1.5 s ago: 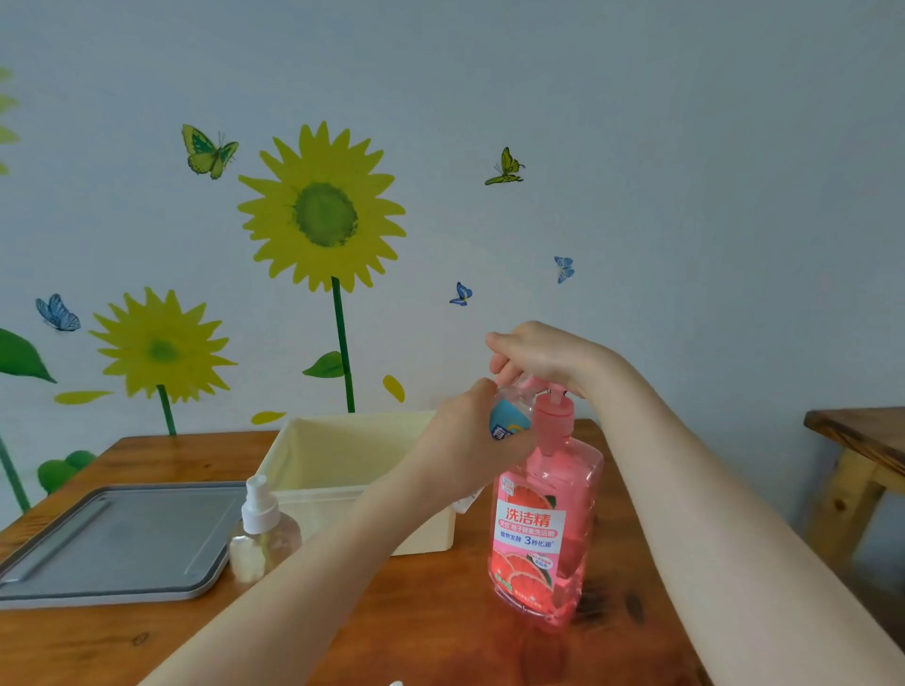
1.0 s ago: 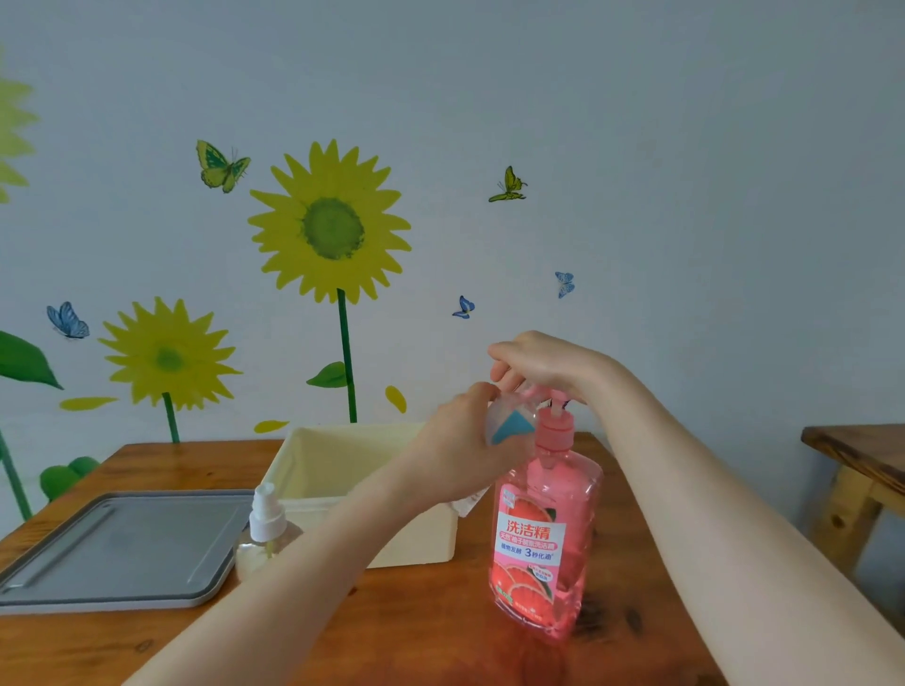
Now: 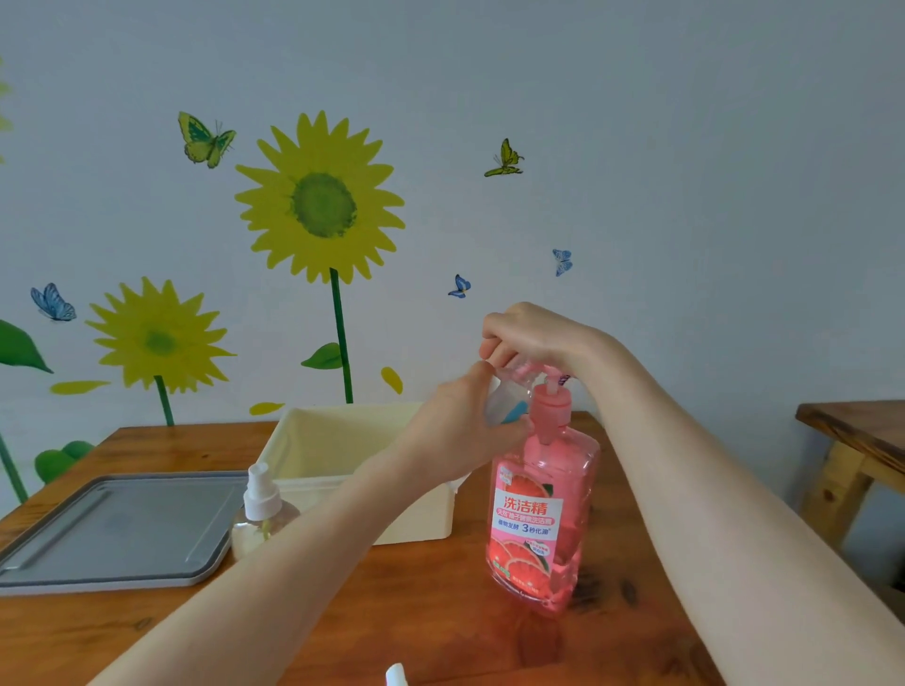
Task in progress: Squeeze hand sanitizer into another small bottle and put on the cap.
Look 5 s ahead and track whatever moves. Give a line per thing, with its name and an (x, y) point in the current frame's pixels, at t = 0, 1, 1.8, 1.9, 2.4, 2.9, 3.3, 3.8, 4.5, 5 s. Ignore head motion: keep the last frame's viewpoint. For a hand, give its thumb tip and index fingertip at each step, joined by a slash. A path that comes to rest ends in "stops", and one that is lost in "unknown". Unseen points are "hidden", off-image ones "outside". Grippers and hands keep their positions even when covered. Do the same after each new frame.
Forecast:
left hand: (534, 415)/(504, 381) (530, 431)/(511, 389) (534, 422)/(512, 375) (528, 433)/(512, 386) (527, 440)/(508, 399) (525, 442)/(509, 396) (526, 442)/(508, 394) (529, 443)/(507, 397) (529, 429)/(509, 383) (525, 435)/(509, 391)
right hand: (492, 340)/(489, 366) (498, 347)/(499, 368) (495, 346)/(485, 370) (494, 351)/(484, 377) (488, 358)/(482, 381) (488, 359)/(481, 382) (485, 344)/(481, 377) (485, 343)/(476, 378) (485, 332)/(474, 363) (487, 344)/(477, 377)

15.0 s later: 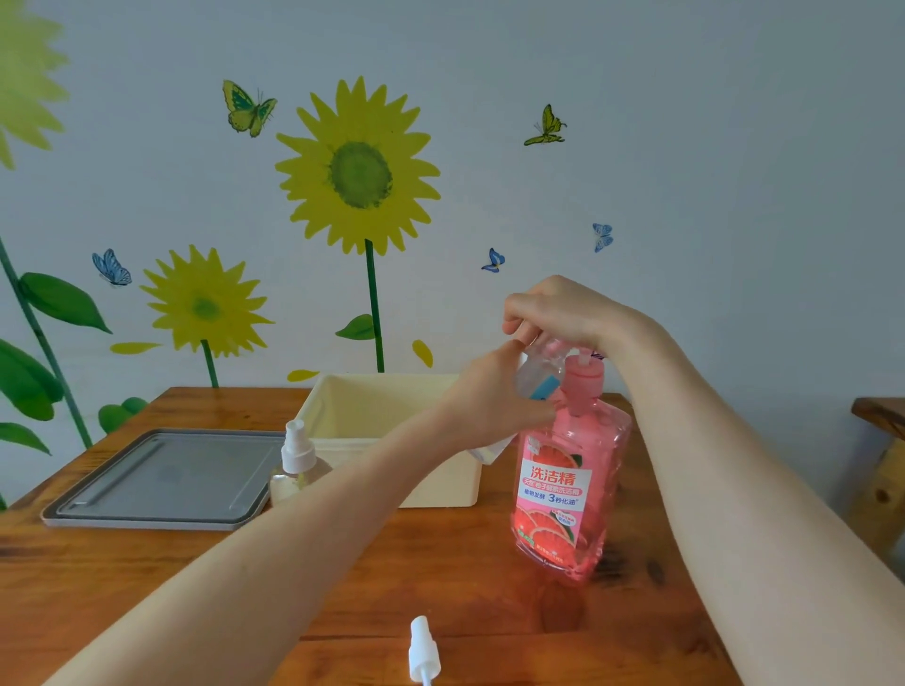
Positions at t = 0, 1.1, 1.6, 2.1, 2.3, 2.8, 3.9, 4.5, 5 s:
clear small bottle with blue label: (525, 393) (525, 408) (525, 409) (524, 408) (526, 394) (524, 400) (526, 398) (519, 403) (500, 399)
left hand: (558, 402)/(547, 355) (558, 416)/(544, 369) (559, 418)/(547, 370) (558, 416)/(547, 366) (558, 402)/(546, 352) (557, 409)/(546, 362) (561, 402)/(550, 354) (562, 404)/(537, 364) (556, 380)/(511, 343)
right hand: (503, 315)/(502, 336) (514, 305)/(505, 342) (513, 306)/(505, 343) (513, 308)/(505, 344) (515, 296)/(506, 330) (514, 297)/(506, 334) (515, 301)/(511, 336) (528, 293)/(509, 323) (531, 278)/(518, 295)

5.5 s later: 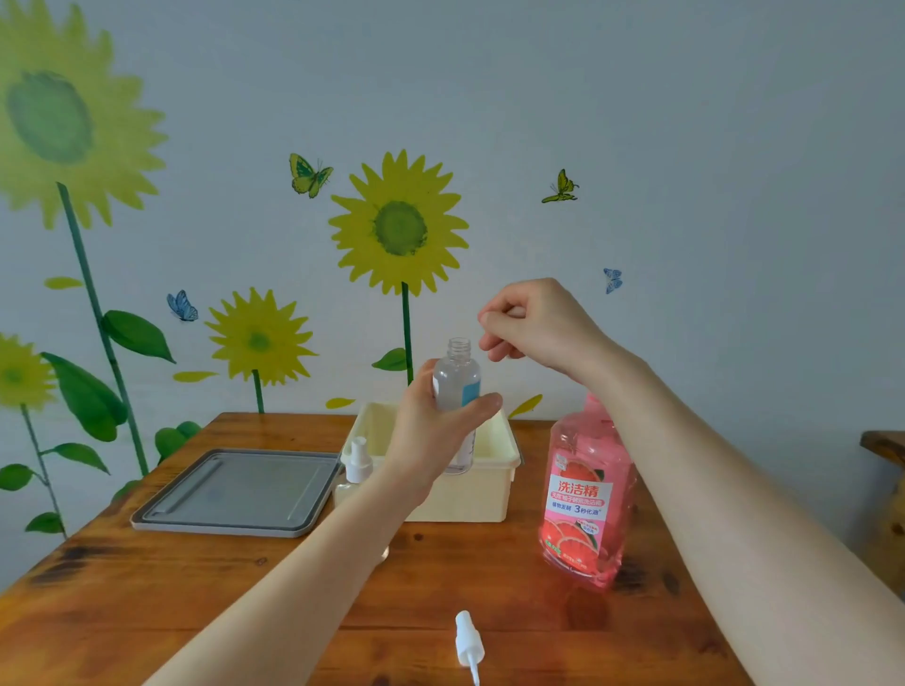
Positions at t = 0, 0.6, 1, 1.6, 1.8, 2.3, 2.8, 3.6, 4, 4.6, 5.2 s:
clear small bottle with blue label: (457, 403) (405, 486) (407, 510) (412, 443) (420, 417) (426, 408) (427, 410) (435, 417) (440, 420) stops
white spray cap with tube: (468, 644) (468, 644) (468, 646) (454, 416) (447, 300) (427, 218) (425, 326) (435, 336) (446, 340) (444, 345) (434, 345)
left hand: (500, 390)/(471, 359) (450, 475)/(412, 422) (449, 496)/(402, 442) (462, 429)/(433, 407) (466, 400)/(434, 371) (473, 390)/(434, 358) (477, 387)/(445, 368) (485, 394)/(449, 365) (490, 399)/(452, 363) (488, 400)/(449, 364) (482, 412)/(456, 377)
right hand: (487, 315)/(478, 326) (452, 533)/(464, 542) (442, 636)/(475, 631) (446, 416)/(456, 426) (438, 301)/(444, 309) (420, 217)/(421, 223) (418, 327)/(414, 318) (421, 335)/(423, 311) (415, 339)/(428, 331) (419, 349)/(419, 336) (416, 346)/(410, 329)

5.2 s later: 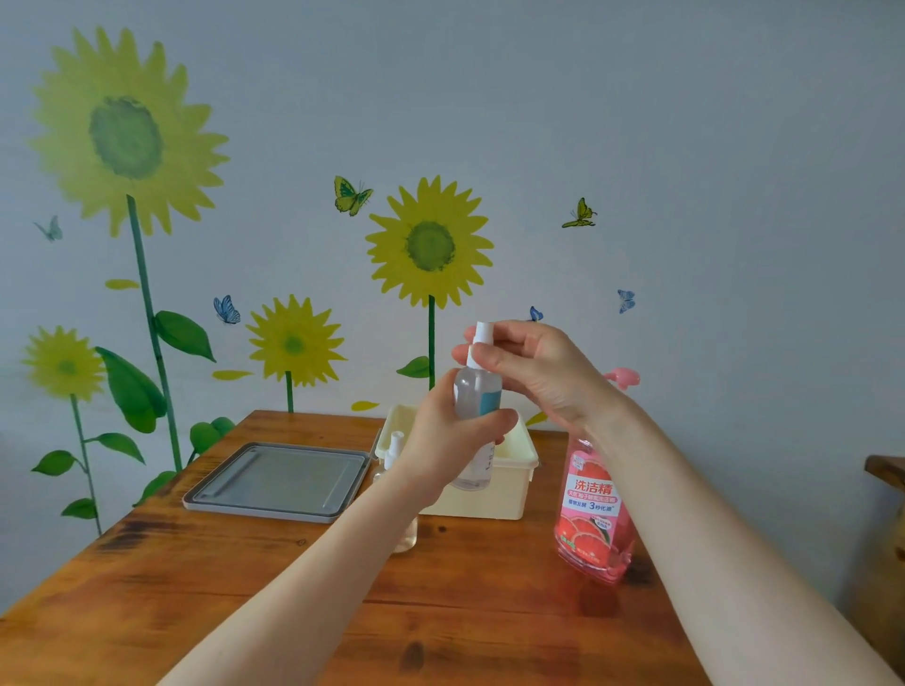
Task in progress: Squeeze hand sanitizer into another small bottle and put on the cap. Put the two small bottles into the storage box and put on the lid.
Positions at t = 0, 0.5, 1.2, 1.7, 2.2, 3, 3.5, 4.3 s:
clear small bottle with blue label: (477, 419) (470, 417) (457, 389) (462, 419) (458, 463) (457, 450) stops
white spray cap with tube: (481, 348) (477, 354) (448, 331) (428, 415) (424, 463) (423, 449) stops
small spray bottle of yellowish liquid: (394, 495) (394, 495) (394, 495) (394, 495) (394, 495) (394, 495) (393, 499) (456, 354)
left hand: (517, 407)/(493, 378) (505, 403)/(476, 378) (487, 370)/(444, 358) (387, 425)/(391, 410) (397, 437)/(396, 433) (384, 396)/(383, 388) (401, 501)/(383, 468) (412, 357)/(412, 365)
right hand: (466, 349)/(461, 334) (459, 350)/(458, 353) (442, 420)/(441, 388) (473, 440)/(468, 419) (469, 468)/(464, 463) (436, 412)/(435, 392) (401, 507)/(410, 478) (436, 375)/(457, 344)

